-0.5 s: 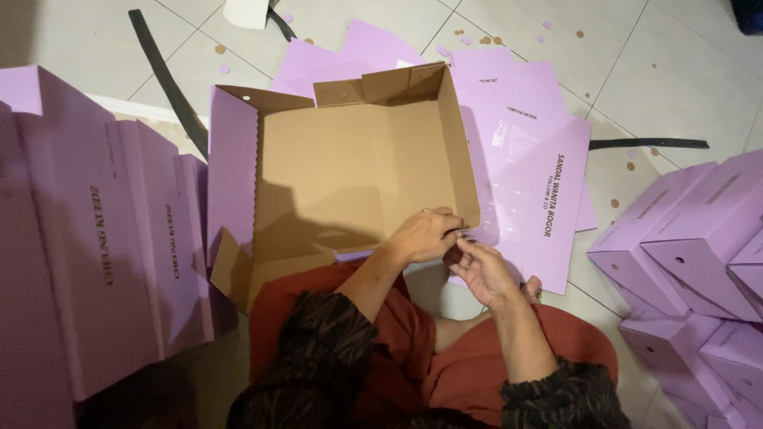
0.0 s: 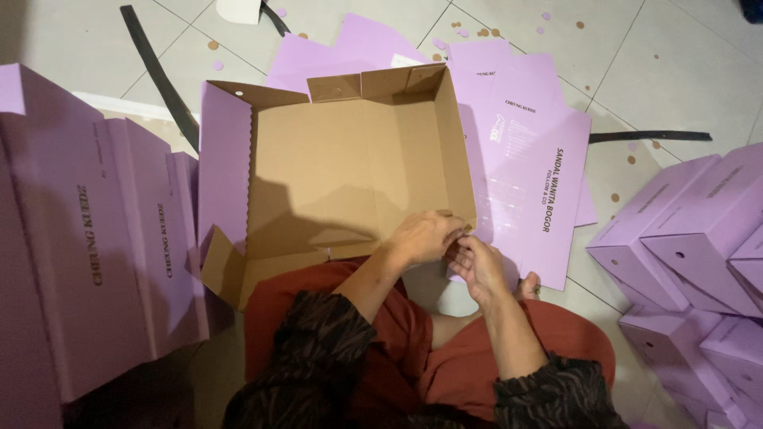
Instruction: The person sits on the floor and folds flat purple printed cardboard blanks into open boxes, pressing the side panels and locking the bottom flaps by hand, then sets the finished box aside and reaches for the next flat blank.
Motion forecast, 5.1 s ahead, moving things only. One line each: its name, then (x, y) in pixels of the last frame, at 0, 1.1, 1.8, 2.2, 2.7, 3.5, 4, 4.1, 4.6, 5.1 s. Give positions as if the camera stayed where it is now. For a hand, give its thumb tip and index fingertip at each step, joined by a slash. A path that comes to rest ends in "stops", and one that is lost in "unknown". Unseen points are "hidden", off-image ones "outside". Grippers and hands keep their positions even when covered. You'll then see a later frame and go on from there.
purple cardboard box with brown interior: (340, 176) (335, 175) (354, 170) (399, 146) (414, 134) (411, 128) stops
left hand: (457, 234)/(460, 232) (452, 225)/(458, 224) (456, 250)/(481, 243) (457, 255)/(470, 253) (442, 244)/(450, 237) (436, 232)/(442, 226) (435, 232)/(443, 227) (436, 231)/(443, 228) (437, 229)/(445, 225) (437, 223)/(447, 214)
right hand: (465, 238)/(458, 240) (459, 243)/(453, 243) (481, 228)/(481, 223) (469, 259)/(467, 256) (452, 251)/(456, 244) (454, 232)/(459, 229) (451, 244)/(453, 235) (450, 243)/(454, 236) (450, 236)/(451, 239) (451, 231)/(449, 217)

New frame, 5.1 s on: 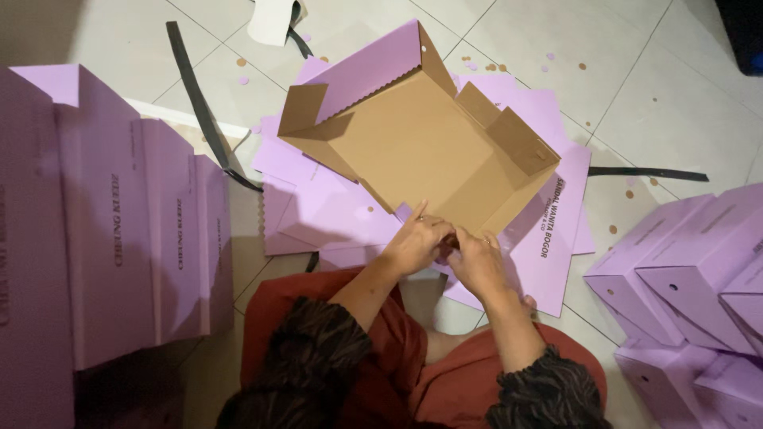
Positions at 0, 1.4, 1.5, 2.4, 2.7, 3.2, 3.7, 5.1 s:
purple cardboard box with brown interior: (420, 145) (444, 155) (447, 154) (433, 153) (431, 148) (483, 149) (534, 167) (535, 223)
left hand: (439, 242)/(449, 234) (363, 150)/(351, 135) (373, 155)/(352, 140) (406, 183)/(381, 153) (404, 178)/(387, 169) (428, 197)/(438, 189) (436, 231)/(453, 223) (430, 235)/(424, 234)
right hand: (452, 252)/(451, 237) (494, 263)/(491, 257) (493, 263)/(491, 253) (507, 244)/(511, 244) (508, 243)/(505, 221) (484, 241)/(480, 222) (495, 250)/(484, 229) (445, 226)/(447, 222)

